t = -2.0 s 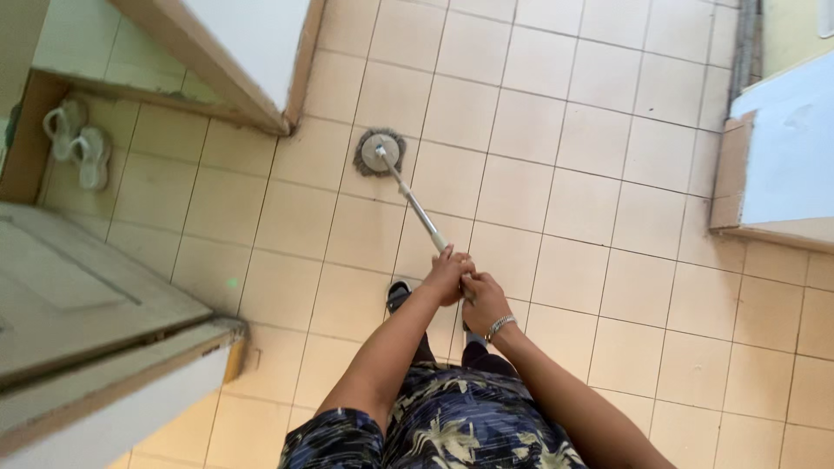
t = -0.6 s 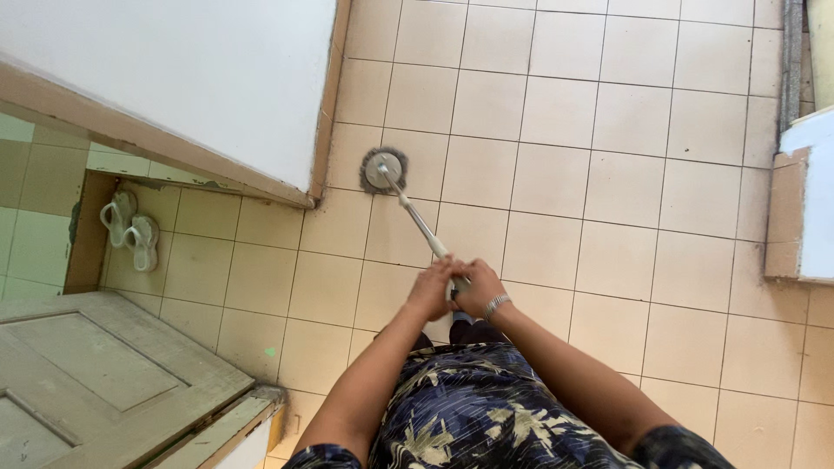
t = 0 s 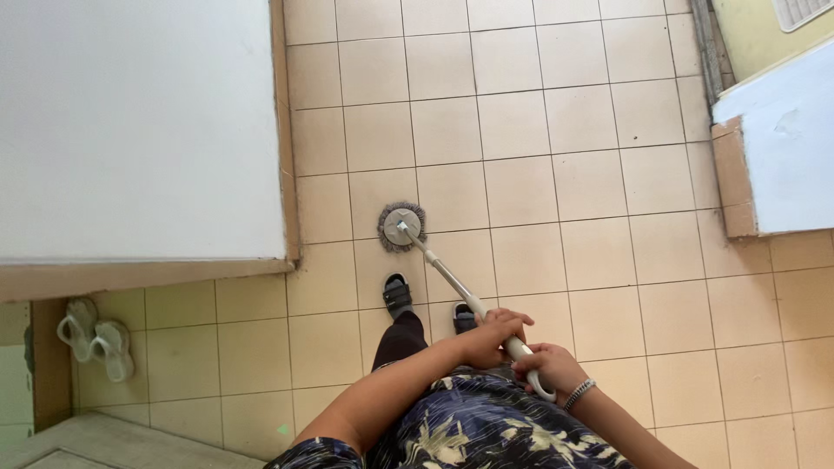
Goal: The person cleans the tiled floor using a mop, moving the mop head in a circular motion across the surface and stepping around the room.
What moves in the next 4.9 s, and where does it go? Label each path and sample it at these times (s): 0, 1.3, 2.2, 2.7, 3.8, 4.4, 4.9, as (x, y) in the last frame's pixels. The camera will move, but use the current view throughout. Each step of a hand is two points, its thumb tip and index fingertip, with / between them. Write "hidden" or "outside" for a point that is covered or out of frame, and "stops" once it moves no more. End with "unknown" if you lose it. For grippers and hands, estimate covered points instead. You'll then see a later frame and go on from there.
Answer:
spin mop with round grey head: (431, 258) (392, 124) (363, 87) (359, 9) outside outside outside
left hand: (510, 363)/(522, 345) (438, 217)/(444, 201) (432, 169)/(448, 160) (376, 97)/(396, 85) (438, 53)/(440, 40) outside outside
right hand: (517, 369)/(517, 361) (453, 214)/(448, 228) (452, 177)/(447, 191) (394, 105)/(384, 114) (457, 59)/(448, 72) outside/(398, 3) outside

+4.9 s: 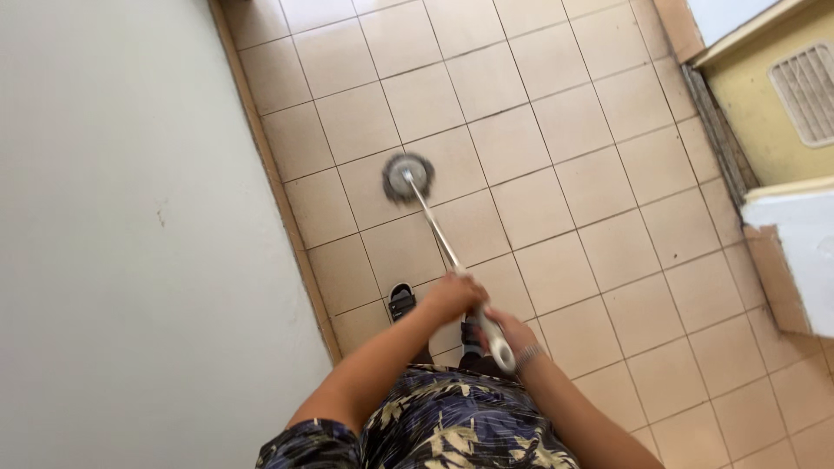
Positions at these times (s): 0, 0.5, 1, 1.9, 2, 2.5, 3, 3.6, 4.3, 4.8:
spin mop with round grey head: (430, 216) (468, 249) (492, 146) (535, 114) (526, 137) (414, 93) (396, 123) (375, 39) outside outside
left hand: (471, 308)/(484, 299) (511, 357)/(526, 359) (516, 239)/(537, 221) (560, 216)/(570, 196) (575, 239)/(577, 219) (472, 179)/(475, 151) (488, 185)/(485, 165) (464, 100)/(464, 91) (455, 54)/(462, 24) (458, 19)/(473, 7)
right hand: (488, 309)/(480, 325) (531, 371)/(518, 375) (531, 235)/(522, 246) (575, 200)/(562, 216) (589, 224)/(578, 242) (480, 157)/(472, 165) (498, 173)/(500, 189) (477, 90)/(472, 99) (469, 32)/(464, 45) (478, 17)/(474, 43)

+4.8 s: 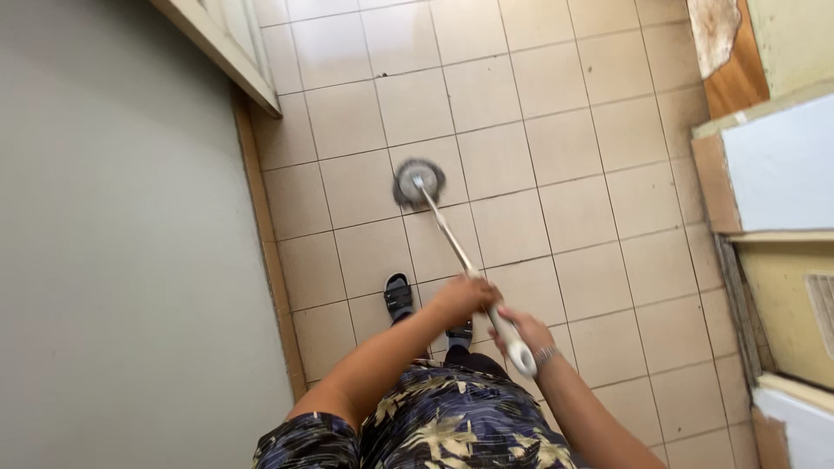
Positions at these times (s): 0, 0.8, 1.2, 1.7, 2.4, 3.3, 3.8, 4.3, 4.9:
spin mop with round grey head: (440, 220) (477, 209) (509, 134) (547, 118) (438, 111) (335, 46) (429, 42) outside outside
left hand: (482, 314)/(500, 302) (512, 311)/(527, 314) (533, 241)/(550, 230) (566, 219)/(579, 208) (496, 207)/(502, 194) (401, 125)/(406, 101) (496, 115)/(503, 99) (448, 73)/(458, 56) outside
right hand: (504, 310)/(496, 326) (523, 324)/(513, 340) (556, 232)/(546, 245) (591, 210)/(580, 218) (506, 187)/(504, 207) (409, 105)/(407, 119) (513, 105)/(508, 122) (466, 65)/(471, 59) (445, 52)/(454, 42)

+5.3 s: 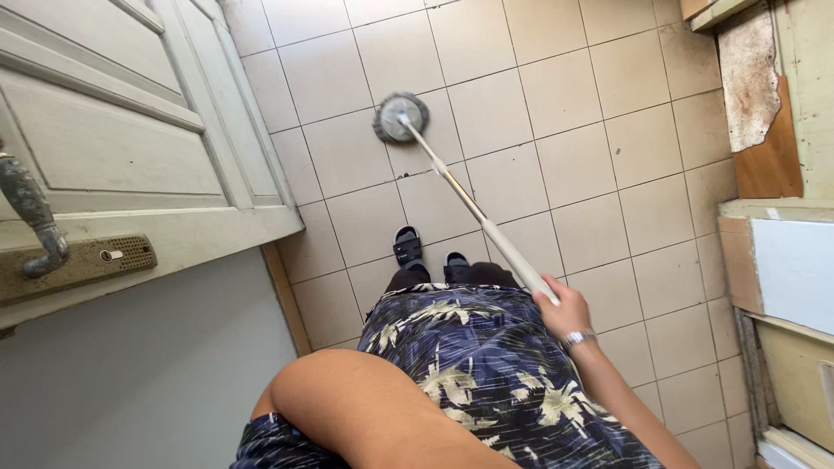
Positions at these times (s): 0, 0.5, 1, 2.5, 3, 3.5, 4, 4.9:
spin mop with round grey head: (440, 168) (443, 110) (531, 168) (413, 75) (342, 56) (428, 14) outside outside
left hand: (568, 465)/(609, 425) (617, 375)/(646, 331) (744, 273)/(754, 234) (497, 196)/(504, 181) (432, 162)/(430, 136) (497, 122)/(500, 103) (468, 50)/(473, 26) (368, 87)/(363, 61)
right hand: (535, 292)/(543, 275) (505, 222)/(514, 203) (624, 292)/(629, 266) (512, 202)/(513, 192) (431, 173)/(437, 147) (486, 125)/(488, 124) (475, 48)/(474, 51) (364, 85)/(368, 90)

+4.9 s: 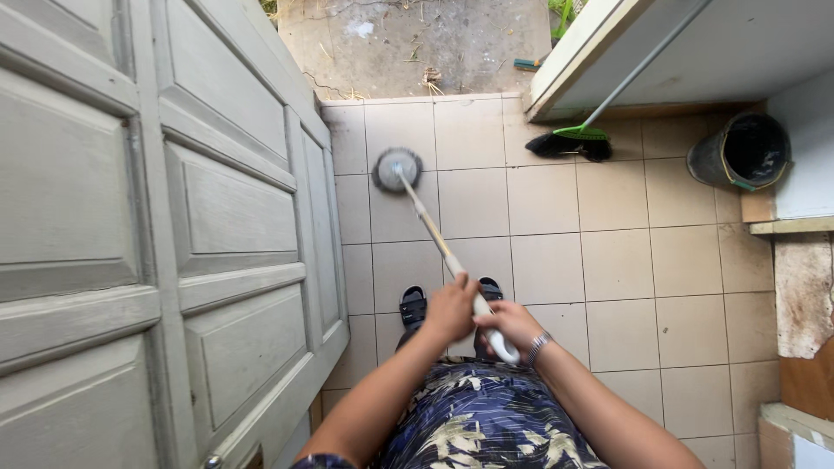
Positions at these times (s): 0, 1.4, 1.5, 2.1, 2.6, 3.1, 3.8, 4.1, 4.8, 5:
spin mop with round grey head: (421, 210) (605, 298) (608, 327) (659, 431) outside outside outside outside outside outside
left hand: (477, 314)/(477, 290) (574, 402)/(598, 389) (573, 439)/(594, 436) outside outside outside outside outside outside outside
right hand: (477, 320)/(476, 316) (579, 406)/(576, 398) (582, 451)/(578, 442) outside outside outside outside outside outside outside

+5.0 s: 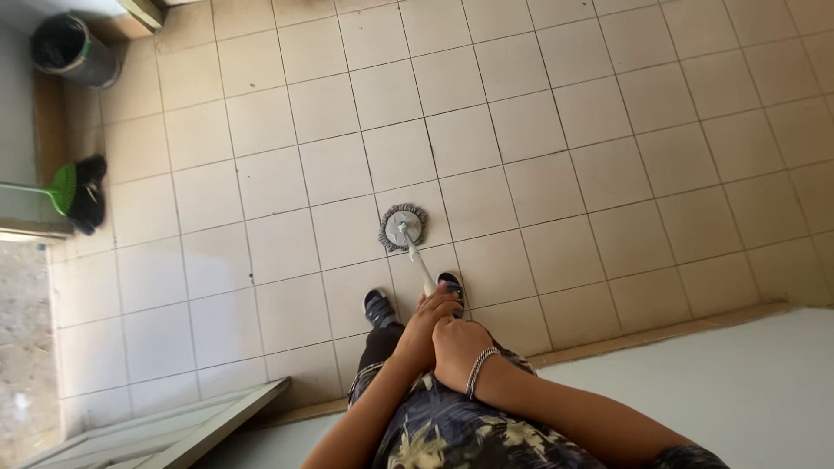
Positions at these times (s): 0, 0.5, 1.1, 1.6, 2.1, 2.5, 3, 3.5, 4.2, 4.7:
spin mop with round grey head: (416, 255) (389, 236) (421, 269) (407, 235) (390, 222) (405, 274) (368, 229) (438, 248) (458, 250) (454, 191)
left hand: (458, 335)/(458, 311) (431, 313)/(438, 285) (461, 331)/(466, 314) (449, 325)/(451, 294) (431, 323)/(439, 276) (463, 334)/(461, 311) (427, 314)/(427, 269) (469, 324)/(473, 307) (495, 324)/(493, 310) (470, 281)/(486, 255)
right hand: (448, 359)/(454, 332) (428, 319)/(430, 297) (454, 343)/(456, 331) (455, 340)/(451, 323) (438, 323)/(439, 294) (471, 355)/(467, 342) (426, 317)/(430, 281) (450, 344)/(458, 319) (471, 344)/(480, 322) (475, 293)/(474, 276)

